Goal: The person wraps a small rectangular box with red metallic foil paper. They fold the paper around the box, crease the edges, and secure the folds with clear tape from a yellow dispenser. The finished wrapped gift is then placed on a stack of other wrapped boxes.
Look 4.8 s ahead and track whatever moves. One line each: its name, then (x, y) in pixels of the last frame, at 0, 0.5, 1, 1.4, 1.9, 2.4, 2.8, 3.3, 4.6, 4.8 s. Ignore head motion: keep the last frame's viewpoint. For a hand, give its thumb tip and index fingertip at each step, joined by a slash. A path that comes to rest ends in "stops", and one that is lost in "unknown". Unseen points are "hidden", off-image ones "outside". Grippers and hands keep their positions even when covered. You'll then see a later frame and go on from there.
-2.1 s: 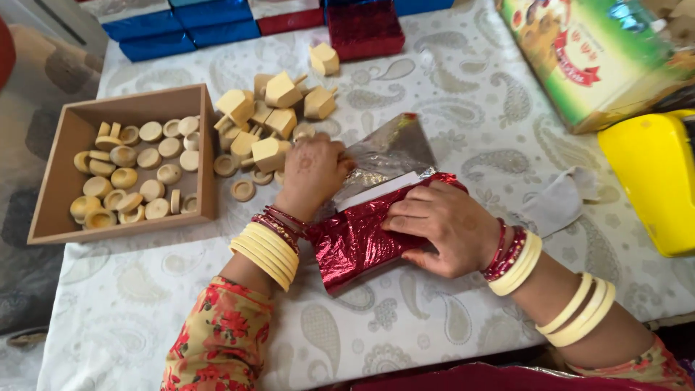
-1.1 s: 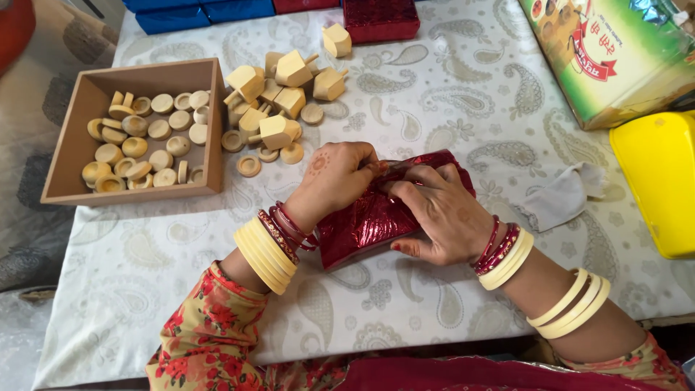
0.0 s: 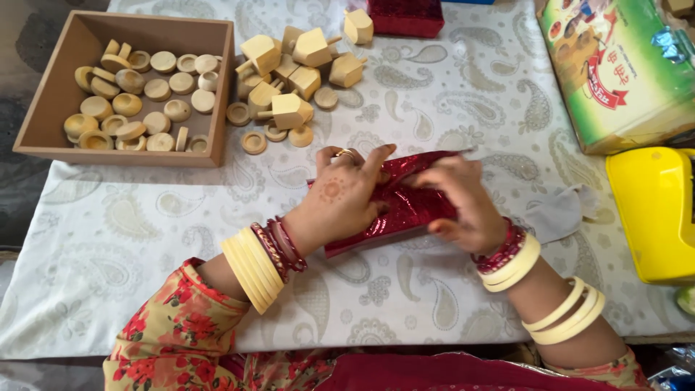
small box wrapped in red foil: (391, 200) (382, 195) (372, 187) (365, 202) (374, 189) (392, 186) (391, 185) (392, 185) (378, 189) (381, 187)
piece of clear tape: hidden hidden hidden hidden hidden hidden outside outside (400, 179) (400, 173)
left hand: (383, 206)/(390, 149) (387, 228)/(387, 166) (384, 237)/(374, 207) (376, 243)/(368, 215) (382, 236)/(378, 206) (396, 228)/(388, 198) (397, 230)/(388, 198) (400, 229)/(390, 199) (389, 227)/(390, 206) (390, 224)/(390, 205)
right hand: (434, 229)/(417, 183) (398, 234)/(394, 195) (392, 233)/(390, 201) (435, 197)/(444, 170) outside outside outside outside (405, 186)/(390, 150) (409, 183)/(395, 148)

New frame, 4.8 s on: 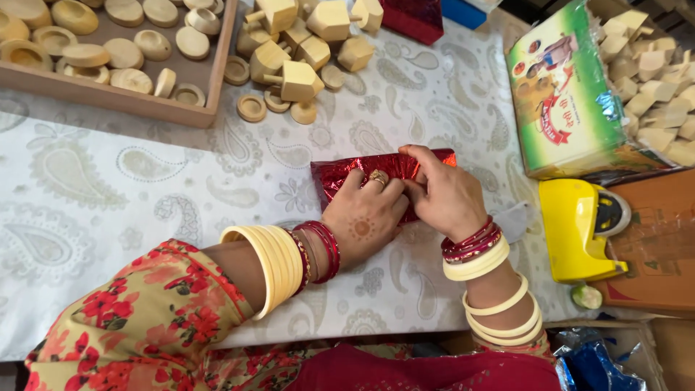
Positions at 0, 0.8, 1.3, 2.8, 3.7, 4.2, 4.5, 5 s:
small box wrapped in red foil: (384, 185) (395, 184) (419, 192) (433, 194) (427, 196) (413, 205) (414, 207) (420, 204)
left hand: (392, 223)/(393, 204) (400, 232)/(394, 201) (371, 176)/(396, 149) (434, 180)/(418, 138) (434, 194)/(412, 152) (401, 173)/(437, 138) (409, 207)/(429, 180) (425, 189)/(415, 171)
right hand: (410, 184)/(404, 148) (428, 176)/(437, 139) (437, 170)/(439, 169) (451, 193)/(449, 163) (446, 194)/(429, 167) (449, 187)/(436, 169) (447, 189)/(436, 175) (453, 196)/(440, 167)

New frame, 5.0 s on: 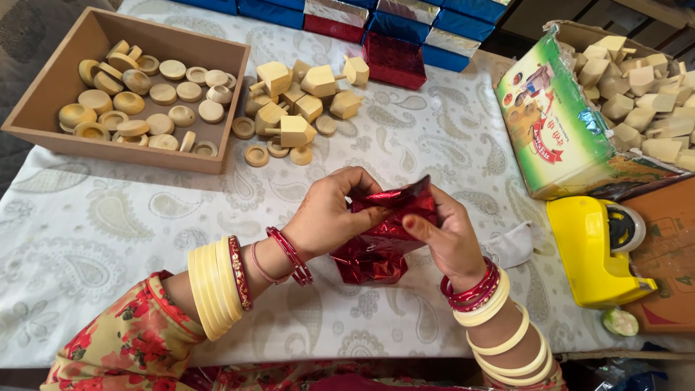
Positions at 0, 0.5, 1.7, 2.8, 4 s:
left hand: (383, 214)/(375, 199) (375, 212)/(373, 196) (371, 240)/(376, 213) (368, 215)/(370, 201) (371, 195)/(372, 157)
right hand: (408, 218)/(400, 195) (472, 207)/(425, 176) (410, 237)/(414, 216) (423, 228)/(426, 214) (460, 224)/(435, 164)

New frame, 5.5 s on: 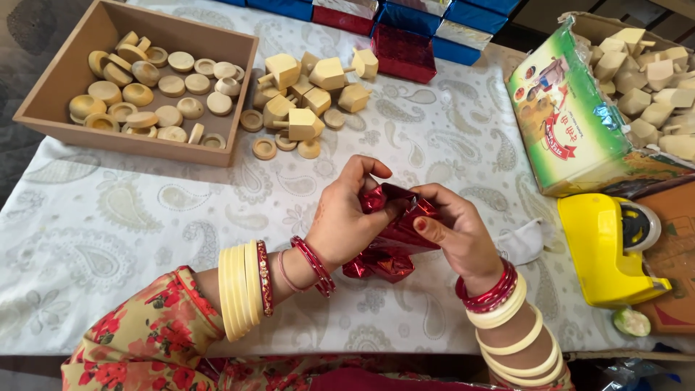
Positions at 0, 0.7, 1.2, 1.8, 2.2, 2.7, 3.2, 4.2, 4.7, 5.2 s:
small box wrapped in red foil: (389, 228) (400, 231) (404, 232) (414, 236) (411, 228) (402, 223) (402, 224) (396, 231) stops
left hand: (398, 204)/(382, 175) (413, 201)/(409, 187) (417, 186)/(420, 164) (423, 211)/(422, 165) (419, 198)/(414, 152) (359, 194)/(369, 186) (370, 192)/(383, 181) (381, 212)/(391, 200) (390, 246)/(417, 187) (376, 225)/(386, 210)
right hand: (419, 220)/(408, 199) (417, 224)/(407, 192) (417, 232)/(403, 201) (414, 238)/(404, 206) (425, 225)/(414, 202) (426, 222)/(413, 200) (422, 224)/(410, 203) (418, 220)/(413, 206) (423, 222)/(416, 208) (419, 240)/(416, 209)

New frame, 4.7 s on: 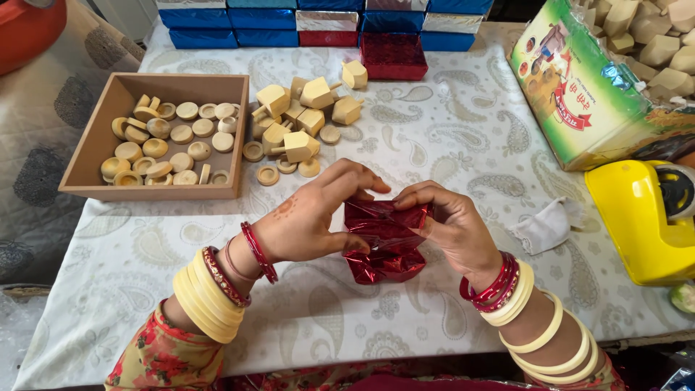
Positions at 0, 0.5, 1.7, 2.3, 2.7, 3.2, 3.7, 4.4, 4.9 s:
small box wrapped in red foil: (383, 236) (382, 234) (380, 226) (378, 225) (376, 226) (380, 218) (383, 213) (383, 220) (387, 226)
left hand: (366, 249)/(384, 190) (358, 230)/(365, 215) (379, 211)/(370, 171) (378, 209)/(376, 176) (375, 209)/(376, 180) (384, 213)/(372, 170) (380, 211)/(366, 163) (381, 215)/(364, 172) (332, 167)/(371, 154)
right hand: (411, 220)/(402, 207) (406, 239)/(399, 209) (405, 223)/(401, 209) (379, 237)/(372, 214) (389, 254)/(384, 220) (392, 245)/(392, 195) (439, 174)/(444, 142) (400, 211)/(395, 196) (404, 213)/(408, 210)

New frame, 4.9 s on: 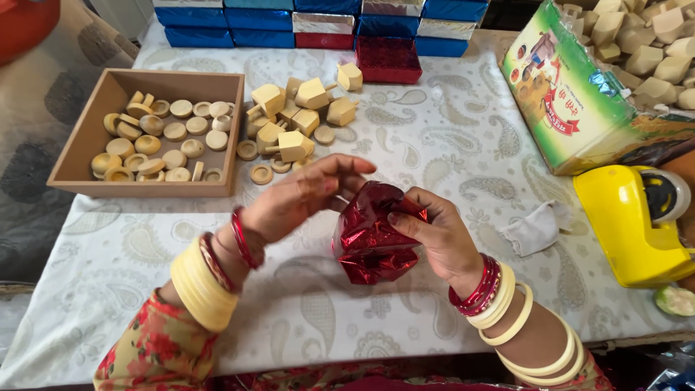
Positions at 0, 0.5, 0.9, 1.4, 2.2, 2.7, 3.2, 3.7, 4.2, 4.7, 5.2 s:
left hand: (323, 171)/(363, 159) (366, 232)/(374, 214) (365, 227)/(369, 214) (364, 222)/(368, 209) (364, 240)/(368, 227) (358, 234)/(369, 224) (361, 229)/(369, 215) (359, 232)/(367, 219) (367, 226)/(358, 207) (367, 227)/(352, 221) (362, 222)/(365, 174)
right hand: (395, 219)/(400, 215) (396, 219)/(393, 214) (395, 219)/(396, 210) (404, 250)/(395, 210) (404, 231)/(403, 218) (405, 230)/(401, 221) (401, 230)/(398, 220) (394, 240)/(395, 226) (398, 248)/(391, 227) stops

